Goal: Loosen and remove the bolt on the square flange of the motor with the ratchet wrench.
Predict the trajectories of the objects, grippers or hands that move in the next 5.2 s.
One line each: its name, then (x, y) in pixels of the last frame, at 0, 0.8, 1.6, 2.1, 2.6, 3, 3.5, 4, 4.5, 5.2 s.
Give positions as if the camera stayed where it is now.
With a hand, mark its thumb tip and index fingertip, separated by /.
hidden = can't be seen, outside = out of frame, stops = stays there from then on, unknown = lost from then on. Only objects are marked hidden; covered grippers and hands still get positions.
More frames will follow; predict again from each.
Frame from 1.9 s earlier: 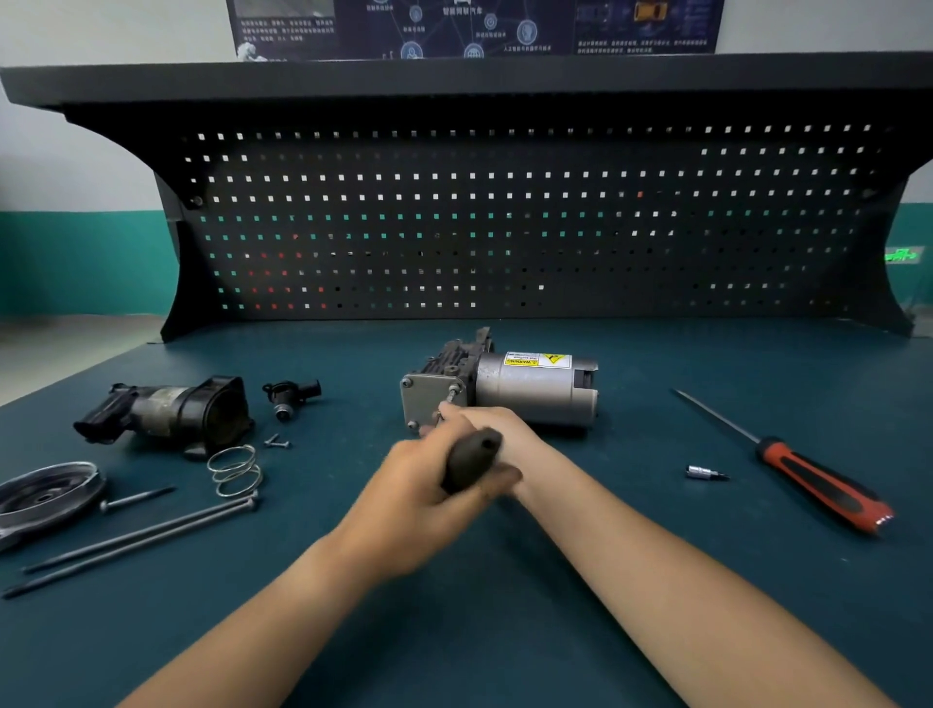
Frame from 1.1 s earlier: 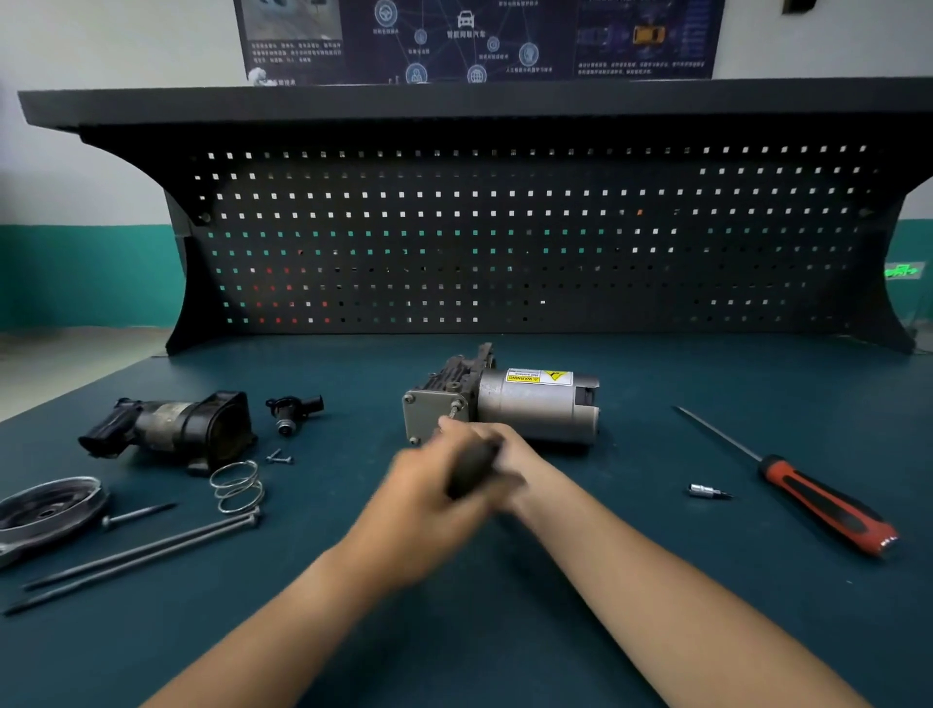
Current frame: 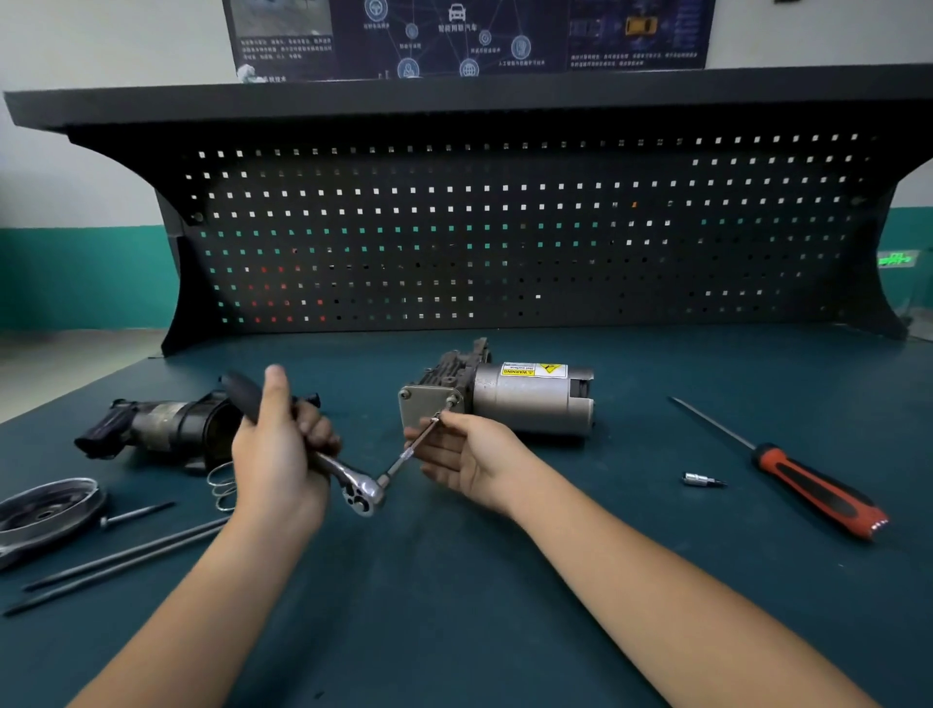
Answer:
ratchet wrench with black handle: (311, 455) (354, 451) (352, 445) (410, 441) (450, 479) (434, 461) (421, 455) (365, 436) (483, 518) (472, 569)
left hand: (271, 362)/(277, 403) (375, 367)/(355, 407) (358, 358)/(346, 397) (470, 427)/(431, 432) (493, 492)/(471, 472) (485, 485)/(474, 463) (484, 456)/(438, 452) (417, 412)/(377, 429) (506, 525)/(460, 517) (537, 584)/(498, 545)
right hand: (441, 418)/(424, 429) (443, 414)/(428, 425) (437, 416)/(424, 421) (432, 410)/(425, 423) (425, 421)/(423, 429) (443, 404)/(435, 415) (445, 407)/(435, 415) (451, 408)/(447, 408) (465, 412)/(458, 409) (448, 411)/(443, 413)

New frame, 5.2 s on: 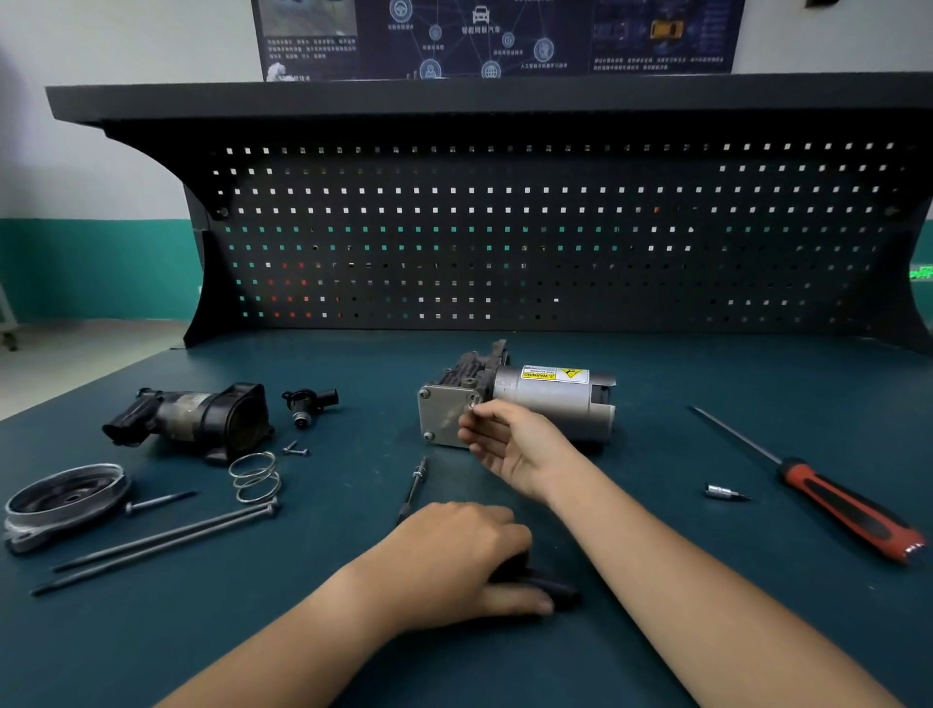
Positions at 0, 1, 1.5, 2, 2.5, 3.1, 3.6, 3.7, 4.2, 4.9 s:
ratchet wrench with black handle: (488, 572) (482, 572) (482, 572) (482, 572) (482, 572) (482, 572) (460, 580) (467, 574) (287, 441) (282, 408)
short silver bolt: (472, 409) (199, 541) (149, 557) hidden hidden hidden (99, 551) stops
left hand: (557, 590)/(516, 549) (195, 550)/(199, 538) (145, 562)/(149, 549) (167, 534)/(170, 525) (125, 552)/(112, 560) (105, 532)/(71, 536) (496, 592)/(498, 518) (504, 571)/(497, 527) (311, 378)/(305, 409) (225, 339)/(281, 387)
right hand: (467, 412)/(463, 414) (426, 444)/(422, 462) (437, 451)/(429, 464) (439, 453)/(432, 464) (440, 456)/(433, 465) (437, 459)/(429, 466) (489, 418)/(481, 426) (506, 409)/(495, 421) (492, 409)/(480, 407) (505, 417)/(521, 358)

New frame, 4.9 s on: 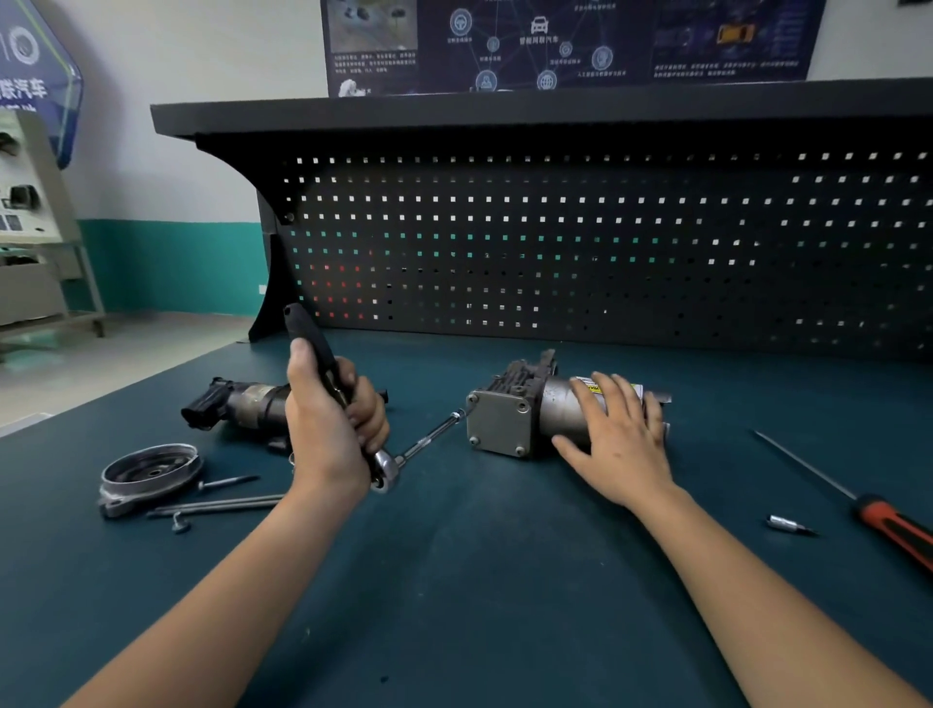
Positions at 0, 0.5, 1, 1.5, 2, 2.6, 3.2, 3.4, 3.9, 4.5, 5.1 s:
ratchet wrench with black handle: (344, 404) (354, 401) (359, 400) (373, 397) (379, 395) (469, 461) (493, 479) (488, 470) (480, 473) (461, 448) (463, 462)
silver motor with square flange: (566, 409) (566, 409) (566, 409) (566, 409) (564, 407) (568, 417) (569, 417) (575, 420) (575, 420) (578, 422) (584, 422)
left hand: (299, 337)/(346, 384) (314, 339)/(357, 382) (320, 340)/(364, 384) (345, 343)/(378, 388) (361, 348)/(388, 394) (495, 451)/(473, 477) (534, 479)/(492, 501) (512, 467)/(495, 491) (508, 477)/(531, 416) (502, 420)/(505, 445) (507, 436)/(502, 454)
right hand: (553, 428)/(571, 370) (558, 429)/(574, 369) (554, 433)/(572, 370) (554, 427)/(583, 362) (548, 443)/(576, 388) (558, 455)/(572, 389) (554, 406)/(569, 349) (544, 398)/(543, 392) (516, 430)/(508, 381) (507, 422)/(509, 383) (506, 411)/(509, 383)

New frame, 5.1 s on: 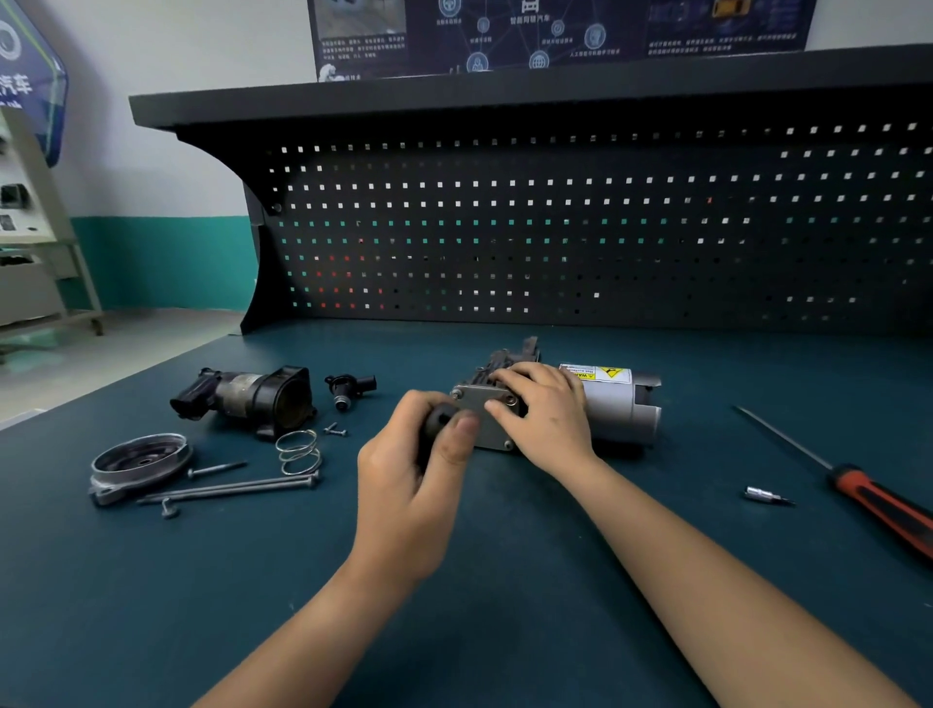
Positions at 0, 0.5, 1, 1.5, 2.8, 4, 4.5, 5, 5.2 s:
ratchet wrench with black handle: (433, 438) (441, 427) (445, 468) (480, 540) (488, 529) (361, 455) (343, 457) (336, 456) (348, 452)
left hand: (471, 410)/(468, 428) (473, 393)/(474, 416) (485, 445)/(461, 475) (593, 569)/(539, 562) (610, 545)/(560, 536) (337, 342)/(337, 413) (287, 343)/(301, 407) (273, 344)/(290, 404) (290, 336)/(316, 396)
right hand: (489, 392)/(492, 365) (488, 392)/(491, 365) (490, 392)/(493, 364) (489, 392)/(491, 366) (564, 442)/(600, 392) (525, 432)/(551, 372) (538, 363)/(534, 365) (453, 413)/(432, 416) (444, 411)/(430, 420)

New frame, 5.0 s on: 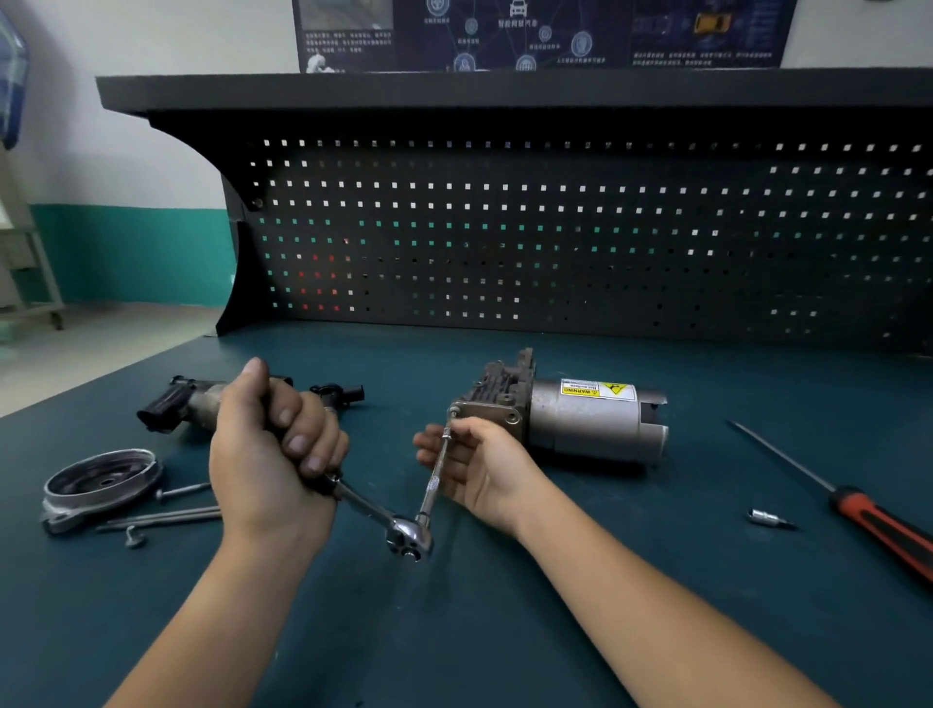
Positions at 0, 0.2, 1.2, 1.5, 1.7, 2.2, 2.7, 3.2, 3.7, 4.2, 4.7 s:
ratchet wrench with black handle: (327, 482) (341, 479) (357, 466) (363, 464) (367, 465) (471, 525) (325, 447) (417, 469) (335, 446) (329, 459) (437, 488)
left hand: (258, 360)/(280, 431) (283, 357)/(311, 424) (249, 387)/(395, 441) (303, 383)/(372, 451) (313, 390)/(380, 457) (518, 554)/(505, 542) (242, 371)/(318, 418) (459, 466)/(444, 481) (341, 365)/(351, 421) (312, 367)/(320, 420) (501, 494)/(474, 524)

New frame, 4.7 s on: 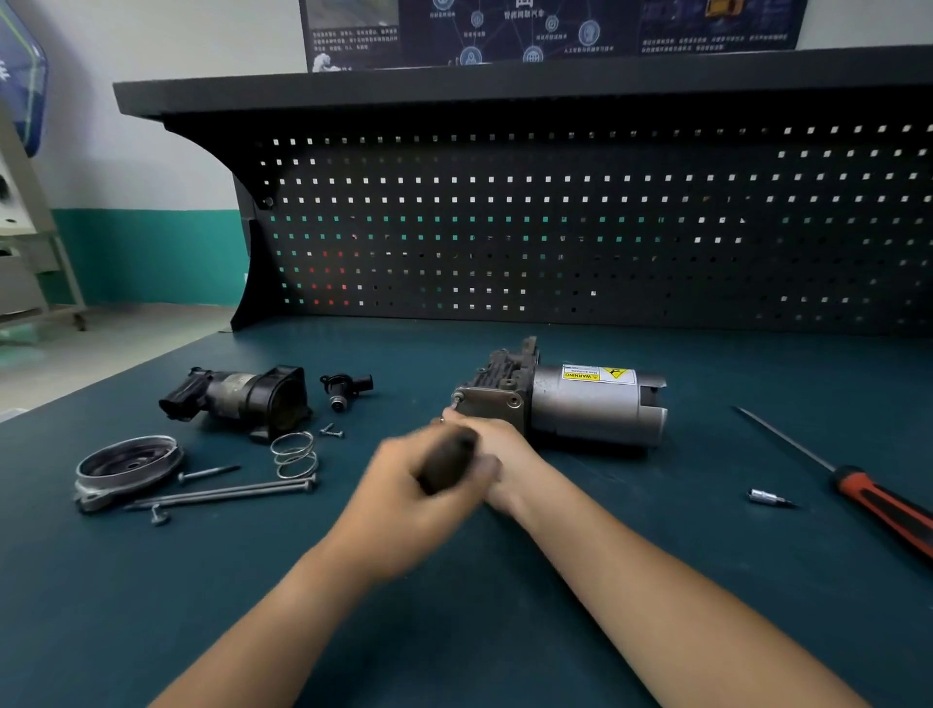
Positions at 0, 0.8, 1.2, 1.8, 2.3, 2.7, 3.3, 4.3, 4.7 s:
ratchet wrench with black handle: (440, 467) (359, 442) (367, 446) (475, 504) (323, 423) (421, 449) (358, 444) (436, 451) (503, 527)
left hand: (498, 467)/(473, 496) (391, 364)/(369, 418) (412, 372)/(382, 426) (531, 521)/(502, 515) (263, 354)/(316, 357) (428, 400)/(461, 380) (333, 361)/(371, 410) (457, 403)/(473, 451) (543, 526)/(537, 528)

